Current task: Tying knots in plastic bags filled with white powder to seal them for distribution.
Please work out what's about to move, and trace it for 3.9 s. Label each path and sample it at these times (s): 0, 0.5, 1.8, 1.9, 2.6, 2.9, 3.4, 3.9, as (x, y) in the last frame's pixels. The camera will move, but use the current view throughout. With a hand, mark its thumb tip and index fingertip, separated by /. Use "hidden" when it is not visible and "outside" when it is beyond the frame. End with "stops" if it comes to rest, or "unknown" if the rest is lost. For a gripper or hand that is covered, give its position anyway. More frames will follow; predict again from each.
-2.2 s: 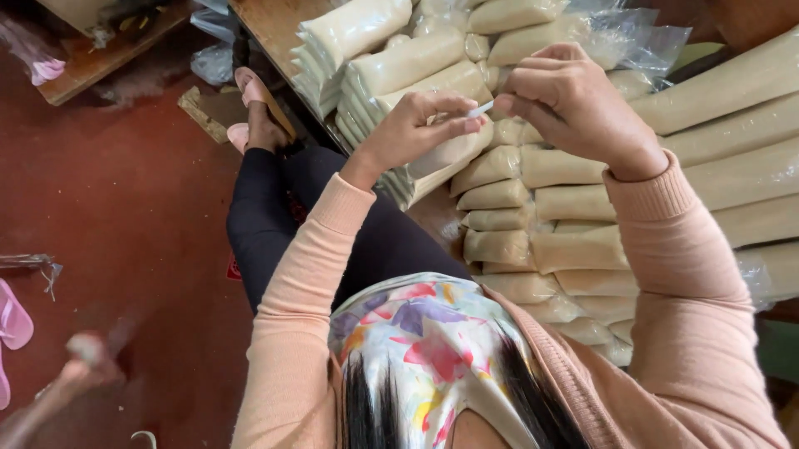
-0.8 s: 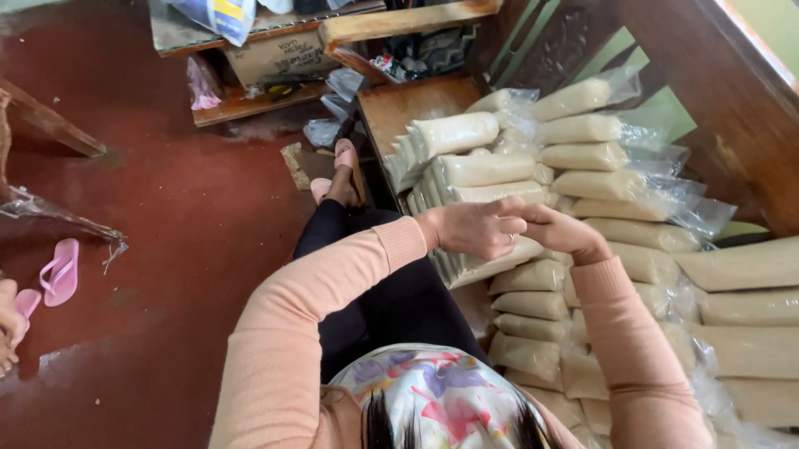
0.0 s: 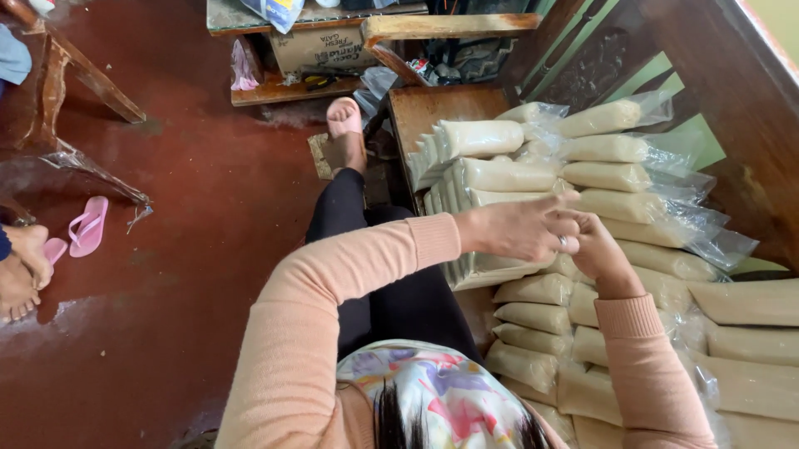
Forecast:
left hand: (549, 237)/(541, 243) (526, 238)/(527, 226) (530, 238)/(529, 231) (530, 239)/(529, 233) (527, 218)/(521, 221) (527, 218)/(523, 222) (533, 241)/(537, 220) (534, 234)/(543, 203)
right hand: (544, 236)/(542, 225) (534, 236)/(538, 233) (535, 237)/(559, 232) (535, 236)/(558, 233) (529, 225)/(526, 220) (530, 218)/(535, 220) (533, 227)/(535, 228) (539, 208)/(557, 196)

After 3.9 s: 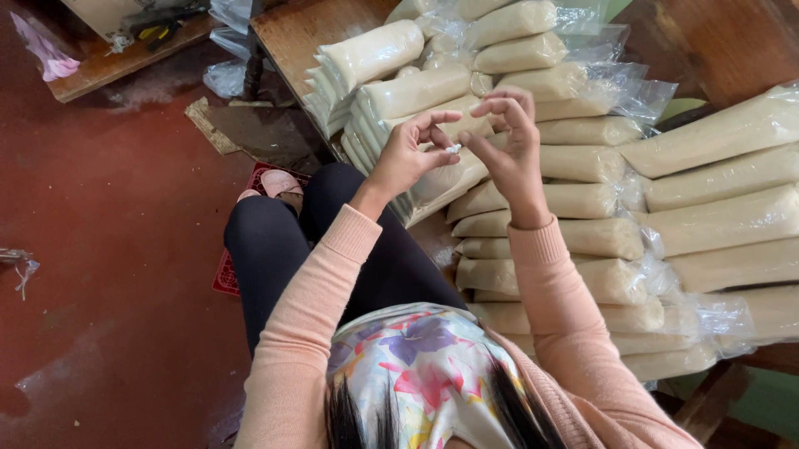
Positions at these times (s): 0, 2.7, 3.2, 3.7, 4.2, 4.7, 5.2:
knotted plastic bag of white powder: (436, 178) hidden hidden hidden (473, 167) (459, 200) (452, 215)

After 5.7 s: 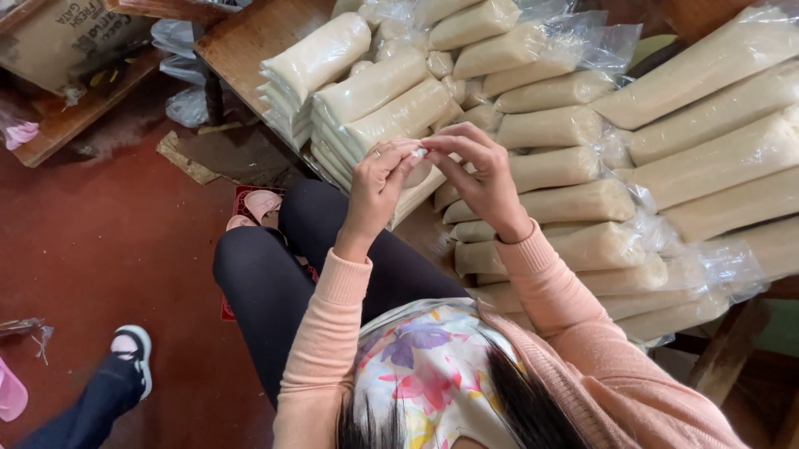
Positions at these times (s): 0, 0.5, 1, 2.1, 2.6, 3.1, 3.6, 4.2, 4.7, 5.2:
knotted plastic bag of white powder: (417, 172) (415, 168) (416, 168) (407, 199) (411, 200) (439, 160) (433, 175) (432, 185) (429, 186) (439, 185)
left hand: (417, 154)/(425, 154) (417, 144)/(425, 146) (418, 147)/(424, 148) (430, 145)/(428, 130) (431, 195)/(418, 162) (438, 210)/(408, 158) (428, 206)/(401, 177) (436, 210)/(412, 175) (422, 197)/(395, 163) (443, 218)/(415, 178)
right hand: (427, 155)/(423, 141) (428, 141)/(427, 138) (426, 145)/(423, 145) (389, 217)/(400, 182) (397, 214)/(409, 182) (438, 151)/(437, 148) (447, 153)/(438, 142) (470, 168)/(441, 138) (445, 177)/(433, 162) (458, 163)/(436, 161)

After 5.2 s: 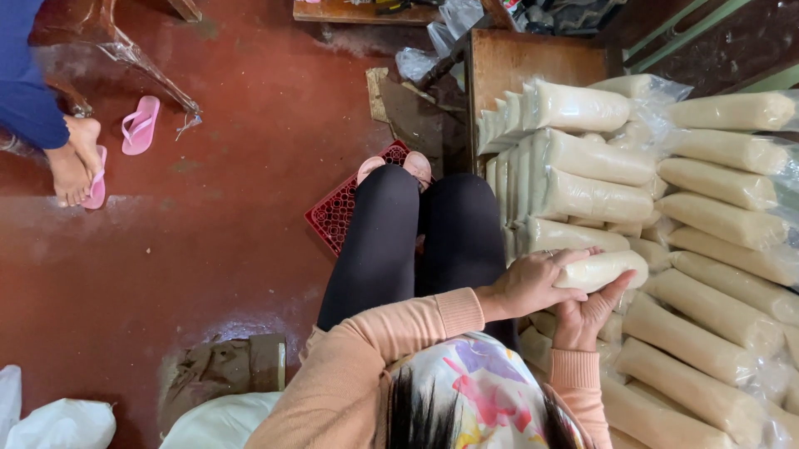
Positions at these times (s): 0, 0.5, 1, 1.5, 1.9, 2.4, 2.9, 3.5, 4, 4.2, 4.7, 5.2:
knotted plastic bag of white powder: (597, 272) (599, 297) (555, 310) (625, 231) (598, 240) (586, 240) (563, 246) (578, 244) (589, 242) (586, 243) (589, 241) (593, 247)
left hand: (585, 298)/(588, 250) (576, 315)/(567, 258) (552, 307)/(547, 284) (592, 215)/(585, 192) (567, 232)/(570, 212) (559, 246)/(562, 216) (530, 210)/(511, 202) (537, 214)/(517, 211) (555, 223)/(526, 203) (552, 226)/(525, 206) (555, 228)/(531, 199) (615, 229)/(617, 188)
right hand: (628, 270)/(603, 253) (646, 300)/(623, 279) (620, 315)/(604, 315) (694, 241)/(697, 238) (649, 239)/(648, 241) (637, 241)/(639, 241) (626, 202)/(678, 177) (607, 189)/(632, 158) (565, 199)/(584, 176) (619, 186)/(653, 164) (586, 198)/(629, 187) (630, 205)/(661, 191)

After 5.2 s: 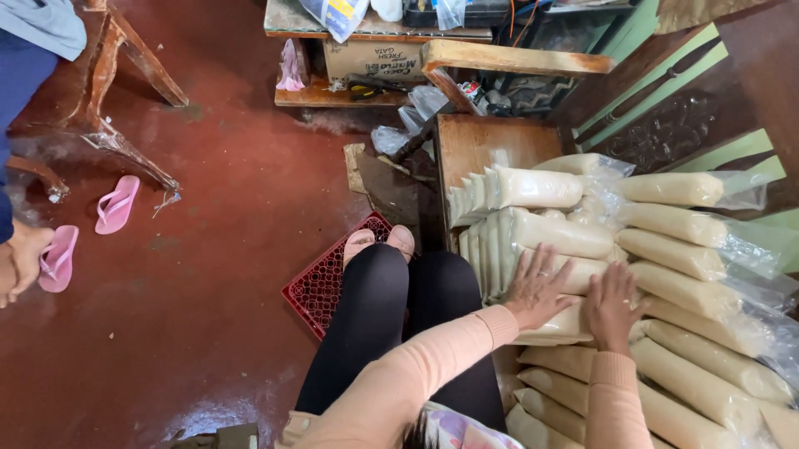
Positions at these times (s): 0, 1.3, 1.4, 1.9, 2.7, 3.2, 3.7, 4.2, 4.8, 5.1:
open-topped plastic bag of white powder: (569, 165) (569, 165) (569, 165) (569, 165) (576, 160) (586, 91) (643, 221) (646, 326) (635, 318) (627, 316)
left hand: (582, 300)/(578, 260) (580, 269)/(570, 247) (585, 242)/(588, 245) (577, 221)/(580, 205) (426, 161)/(437, 163) (429, 169)/(436, 167) (623, 188)/(629, 157) (699, 313)/(709, 307) (691, 299)/(689, 286) (672, 301)/(691, 305)
right hand: (593, 276)/(619, 260) (639, 273)/(665, 252) (635, 283)/(657, 243) (733, 220)/(684, 195) (616, 160)/(620, 166) (633, 65)/(638, 71) (725, 159)/(733, 174) (711, 316)/(726, 320) (750, 319)/(757, 312) (702, 333)/(717, 330)

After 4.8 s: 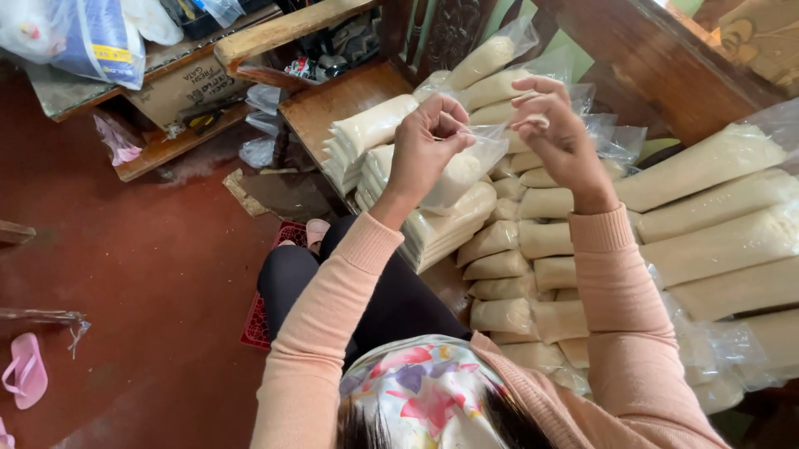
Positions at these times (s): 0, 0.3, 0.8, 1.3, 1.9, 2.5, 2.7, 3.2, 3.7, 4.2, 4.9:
open-topped plastic bag of white powder: (457, 175) (459, 176) (464, 179) (466, 189) (478, 180) (458, 200) (459, 206) (422, 178) (444, 186) (462, 188) (469, 189)
left hand: (478, 137)/(465, 128) (473, 146)/(483, 141) (449, 123)/(453, 127) (478, 141)/(471, 145) (504, 181)/(464, 134) (461, 173)/(450, 166) (442, 163)/(444, 162) (352, 139)/(369, 167) (447, 132)/(447, 168) (492, 165)/(480, 184) (496, 164)/(481, 203)
right hand: (517, 127)/(514, 119) (503, 156)/(511, 148) (489, 147)/(509, 143) (481, 158)/(491, 135) (457, 139)/(459, 142) (420, 151)/(426, 159) (429, 131)/(432, 125) (492, 172)/(461, 177) (487, 183)/(477, 187) (464, 160)/(462, 141) (502, 84)/(509, 103)

